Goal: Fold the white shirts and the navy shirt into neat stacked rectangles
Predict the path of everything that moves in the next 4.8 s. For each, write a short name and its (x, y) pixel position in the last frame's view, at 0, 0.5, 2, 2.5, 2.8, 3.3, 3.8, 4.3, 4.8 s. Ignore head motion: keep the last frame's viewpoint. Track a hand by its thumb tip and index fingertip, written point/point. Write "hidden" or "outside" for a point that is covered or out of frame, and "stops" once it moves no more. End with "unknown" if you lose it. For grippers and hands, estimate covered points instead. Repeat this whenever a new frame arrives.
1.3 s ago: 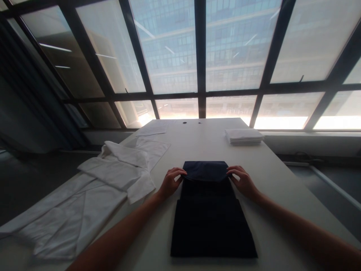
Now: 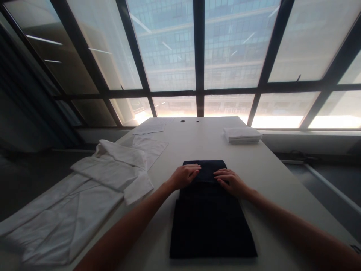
navy garment: (210, 206) (210, 208) (209, 203) (207, 195) (208, 192) (207, 192) (208, 188) (208, 187) (205, 169)
left hand: (199, 173)/(204, 170) (206, 173)/(210, 163) (202, 182)/(206, 173) (198, 182)/(205, 175) (182, 224)/(193, 199) (178, 233)/(193, 213) (177, 215)/(191, 206) (185, 200)/(191, 196) (187, 157)/(188, 156)
right hand: (218, 179)/(213, 177) (202, 166)/(201, 159) (210, 178)/(206, 168) (214, 172)/(209, 165) (231, 207)/(220, 193) (244, 228)/(224, 207) (241, 218)/(224, 206) (242, 197)/(234, 197) (223, 155)/(221, 159)

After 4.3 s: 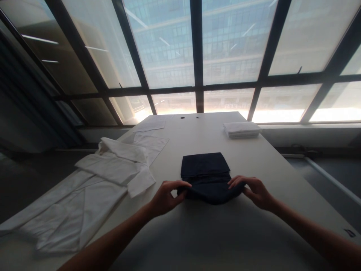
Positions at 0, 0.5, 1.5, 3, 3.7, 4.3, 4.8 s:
navy garment: (208, 179) (205, 163) (205, 167) (209, 174) (213, 170) (204, 160) (202, 159)
left hand: (186, 192)/(191, 188) (187, 152)/(188, 151) (192, 155)/(189, 159) (194, 156)/(189, 152) (194, 156)/(194, 151) (185, 159)/(185, 153) (213, 162)/(217, 152)
right hand: (240, 187)/(233, 188) (222, 149)/(221, 153) (224, 161)/(226, 154) (219, 158)/(220, 152) (205, 196)/(199, 180) (229, 171)/(217, 167) (206, 150)/(205, 145)

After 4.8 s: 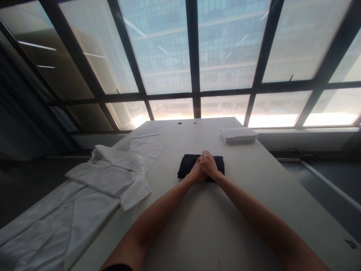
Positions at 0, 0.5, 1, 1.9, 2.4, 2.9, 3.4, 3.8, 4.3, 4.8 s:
navy garment: (199, 166) (199, 167) (201, 168) (201, 168) (207, 166) stops
left hand: (211, 169)/(214, 159) (191, 158)/(190, 154) (180, 157)/(183, 156) (182, 161)/(182, 163) (184, 162)/(184, 159) (185, 161)/(187, 158) (188, 162)/(188, 160) (187, 161)/(187, 159) (182, 157)/(184, 155) (201, 166)/(199, 157)
right hand: (203, 157)/(202, 151) (205, 162)/(212, 156) (227, 155)/(225, 153) (218, 164)/(221, 159) (199, 181)/(194, 169) (198, 177)/(196, 180) (184, 174)/(190, 173) (185, 169)/(187, 169) (189, 164)/(189, 167) (210, 162)/(212, 155)

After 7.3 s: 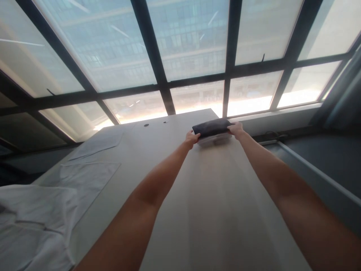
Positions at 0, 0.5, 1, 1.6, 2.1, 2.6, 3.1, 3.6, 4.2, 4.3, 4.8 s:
left hand: (201, 132)/(194, 129) (194, 144)/(191, 138) (180, 170)/(183, 161) (184, 170)/(187, 161) (185, 171)/(190, 163) (184, 168)/(188, 164) (180, 170)/(184, 170) (178, 169)/(181, 165) (145, 242)/(155, 228) (133, 250)/(143, 236) (37, 245)/(40, 236)
right hand: (226, 125)/(228, 122) (231, 141)/(234, 135) (204, 162)/(203, 160) (192, 167)/(190, 163) (190, 161)/(190, 160) (187, 164)/(187, 163) (185, 166)/(183, 165) (184, 163)/(183, 163) (182, 167)/(180, 167) (182, 168)/(179, 167) (182, 170)/(180, 169)

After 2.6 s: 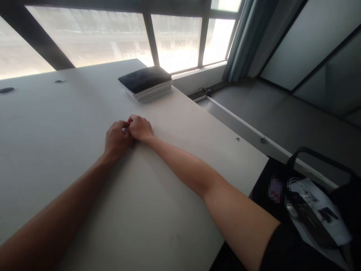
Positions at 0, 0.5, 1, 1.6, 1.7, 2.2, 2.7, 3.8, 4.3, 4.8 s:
white garment with elastic waistband: hidden hidden hidden hidden hidden hidden hidden hidden outside (40, 191)
left hand: (128, 130)/(130, 126) (122, 134)/(127, 133) (119, 134)/(122, 129) (108, 205)/(116, 189) (95, 220)/(104, 203) outside outside outside outside outside
right hand: (129, 124)/(128, 125) (126, 127)/(124, 128) (124, 126)/(123, 127) (124, 131)/(120, 132) (124, 132)/(120, 133) (124, 134)/(122, 135) (106, 159)/(101, 162) outside (40, 189)/(35, 183) (130, 124)/(126, 120)

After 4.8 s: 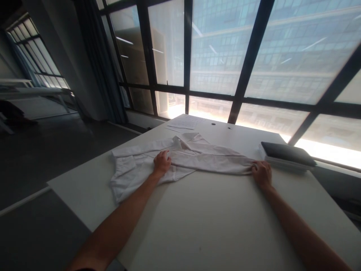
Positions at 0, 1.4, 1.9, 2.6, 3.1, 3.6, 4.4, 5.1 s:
white garment with elastic waistband: (206, 160) (215, 157) (214, 160) (223, 181) (220, 180) (220, 179) (221, 187) (219, 184)
left hand: (169, 156)/(169, 150) (173, 149)/(174, 146) (165, 152)/(163, 146) (180, 172)/(182, 161) (181, 151)/(183, 147) (208, 164)/(210, 158) (210, 164)/(207, 159) (226, 143)/(225, 140)
right hand: (255, 165)/(253, 161) (206, 166)/(199, 162) (214, 171)/(205, 169) (243, 182)/(235, 184) (246, 185)/(235, 176) (243, 175)/(243, 168) (243, 177)/(239, 170) (244, 176)/(239, 169)

